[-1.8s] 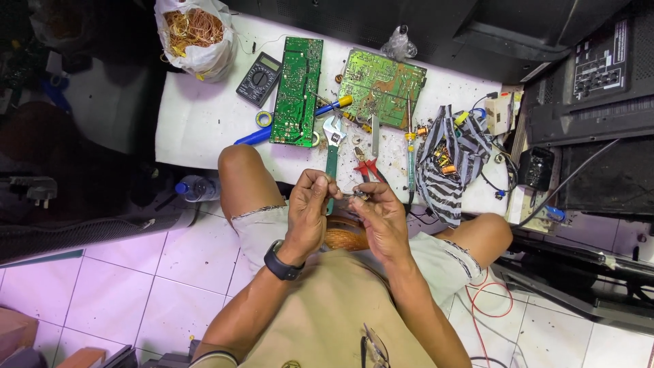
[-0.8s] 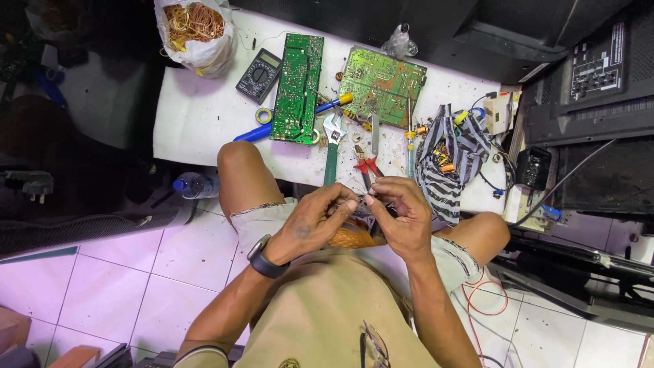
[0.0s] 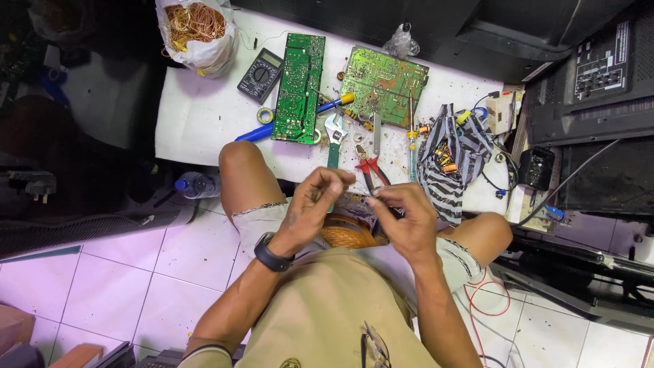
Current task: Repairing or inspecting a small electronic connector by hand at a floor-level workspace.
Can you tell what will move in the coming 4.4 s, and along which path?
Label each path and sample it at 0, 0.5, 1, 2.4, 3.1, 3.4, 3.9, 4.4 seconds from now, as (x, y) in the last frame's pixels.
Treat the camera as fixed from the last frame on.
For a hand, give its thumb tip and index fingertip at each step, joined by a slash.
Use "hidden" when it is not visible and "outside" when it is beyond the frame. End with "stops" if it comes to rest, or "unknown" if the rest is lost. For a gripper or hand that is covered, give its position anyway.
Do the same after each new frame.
small black coil component with white band: (374, 194) (376, 189) (366, 208) (378, 199) (377, 201) (366, 204) (364, 203) (377, 204)
left hand: (340, 182)/(342, 187) (332, 173)/(336, 178) (358, 205)/(353, 209) (376, 206)/(370, 205) (359, 198)/(358, 206) (352, 189)/(351, 196) (346, 178)/(349, 186) (347, 182)/(350, 185)
right hand: (372, 201)/(380, 194) (371, 197)/(383, 191) (361, 217)/(368, 202) (376, 215)/(386, 179) (369, 208)/(388, 198) (371, 209)/(377, 198) (366, 206)/(378, 194) (364, 202)/(365, 197)

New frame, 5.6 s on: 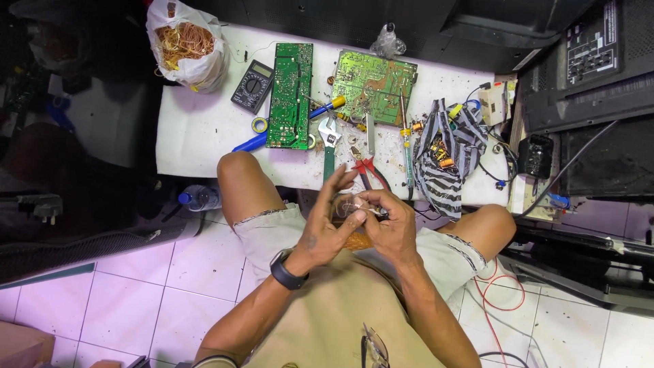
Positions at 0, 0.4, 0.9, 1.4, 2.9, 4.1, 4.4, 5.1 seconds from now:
small black coil component with white band: (378, 212) (363, 204) (363, 213) (367, 224) (367, 213) (379, 204) (378, 205) (374, 208)
thin copper wire strand: (347, 205) (347, 194) (334, 209) (334, 231) (346, 223) (362, 209) (355, 206) hidden
left hand: (366, 213)/(344, 164) (334, 180)/(355, 181) (321, 188)/(335, 197) (311, 203)/(325, 208) (356, 220)/(364, 219) (353, 204)/(363, 204) (344, 203)/(351, 203) (339, 190)/(340, 193)
right hand: (355, 203)/(356, 199) (353, 214)/(353, 190) (355, 215)/(359, 204) (377, 217)/(361, 216) (359, 214)/(359, 205) (383, 200)/(375, 196) (379, 199)/(369, 194) (361, 204)/(364, 204)

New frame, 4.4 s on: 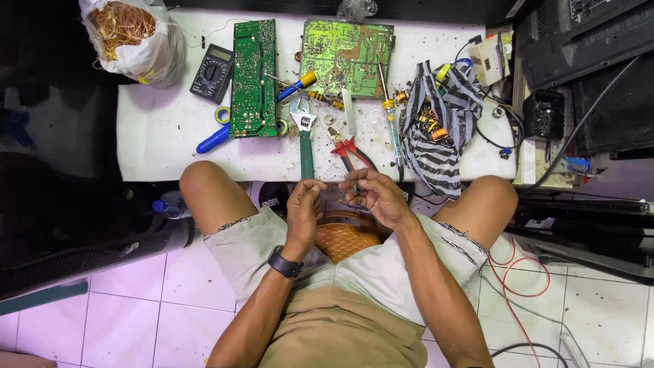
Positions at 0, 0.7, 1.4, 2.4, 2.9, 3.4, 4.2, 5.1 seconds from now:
small black coil component with white band: (360, 188) (355, 191) (350, 194) (349, 187) (345, 191) (344, 196) (341, 205) (344, 202)
left hand: (317, 189)/(325, 189) (311, 175)/(313, 178) (341, 177)/(347, 191) (333, 188)/(332, 201) (326, 184)/(330, 196) (313, 175)/(323, 181) (307, 174)/(313, 189) (336, 204)/(331, 199)
right hand: (360, 181)/(348, 176) (339, 189)/(345, 189) (353, 175)/(342, 191) (337, 195)/(337, 182) (337, 198)/(337, 185) (335, 198)/(335, 190) (339, 202)/(332, 192) (347, 200)/(335, 184)

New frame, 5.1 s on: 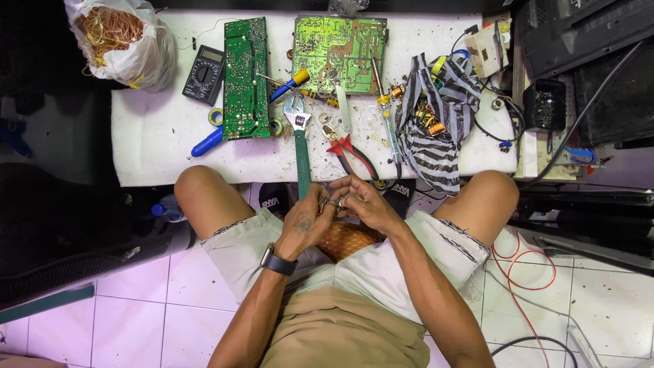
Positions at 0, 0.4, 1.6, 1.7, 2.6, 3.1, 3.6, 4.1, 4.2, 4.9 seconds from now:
small black coil component with white band: (340, 202) (338, 196) (340, 190) (340, 190) (350, 187) (353, 185) (354, 187) (349, 187) (352, 186) (346, 167)
left hand: (331, 206)/(327, 200) (330, 209)/(327, 212) (328, 197)/(333, 200) (331, 198)/(336, 202) (273, 168)/(280, 175) (151, 106)/(182, 96) (93, 37)/(63, 6) (124, 30)/(112, 25) (131, 31)/(117, 31) (265, 148)/(244, 121)
right hand: (344, 200)/(331, 185) (332, 205)/(333, 183) (335, 194)/(334, 181) (337, 194)/(337, 179) (355, 182)/(344, 177) (358, 179)/(347, 174) (358, 185)/(347, 178) (353, 185)/(343, 179) (354, 183)/(346, 177) (352, 167)/(347, 156)

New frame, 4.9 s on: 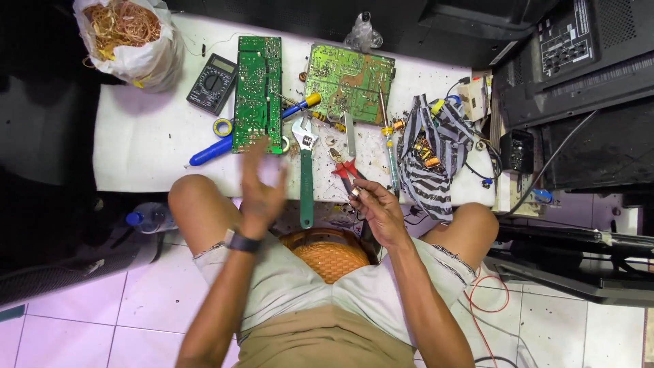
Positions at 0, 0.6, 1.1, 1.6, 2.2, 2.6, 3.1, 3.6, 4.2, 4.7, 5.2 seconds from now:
small black coil component with white band: (356, 191) (316, 180) (304, 180) (317, 194) (331, 214) (341, 226) (348, 234) (352, 228) (349, 226) (350, 233) (350, 232)
flat metal blade: (349, 134) (349, 134) (347, 137) (337, 195) (342, 218) (348, 230) (355, 236) stops
left hand: (282, 167)/(268, 138) (314, 185)/(315, 170) (299, 185)/(303, 169) (315, 197)/(317, 180) (333, 222)/(329, 203) (342, 232)/(340, 212) (349, 240)/(347, 223) (348, 234)/(351, 216) (349, 232)/(350, 211) (350, 239)/(354, 219) (348, 237)/(354, 218)
right hand: (363, 192)/(357, 181) (338, 165)/(341, 155) (342, 149)/(351, 135) (340, 207)/(337, 196) (348, 223)/(342, 219) (356, 226)/(348, 224) (360, 233)/(354, 238) (364, 231)/(358, 239) (368, 230)/(360, 237) (363, 233)/(358, 240) (360, 232)/(357, 242)

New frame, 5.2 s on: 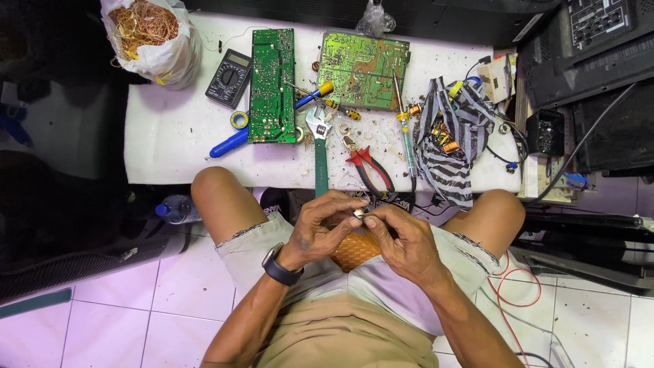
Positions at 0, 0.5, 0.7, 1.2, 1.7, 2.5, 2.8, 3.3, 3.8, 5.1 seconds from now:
right hand: (368, 211)/(366, 222) (369, 219)/(365, 223) (370, 223)/(366, 224) (370, 233)/(366, 216) (371, 236)/(361, 210) (371, 228)/(370, 207) (372, 229)/(368, 199) (368, 231)/(360, 205) (371, 223)/(368, 200) (373, 216)/(364, 199)

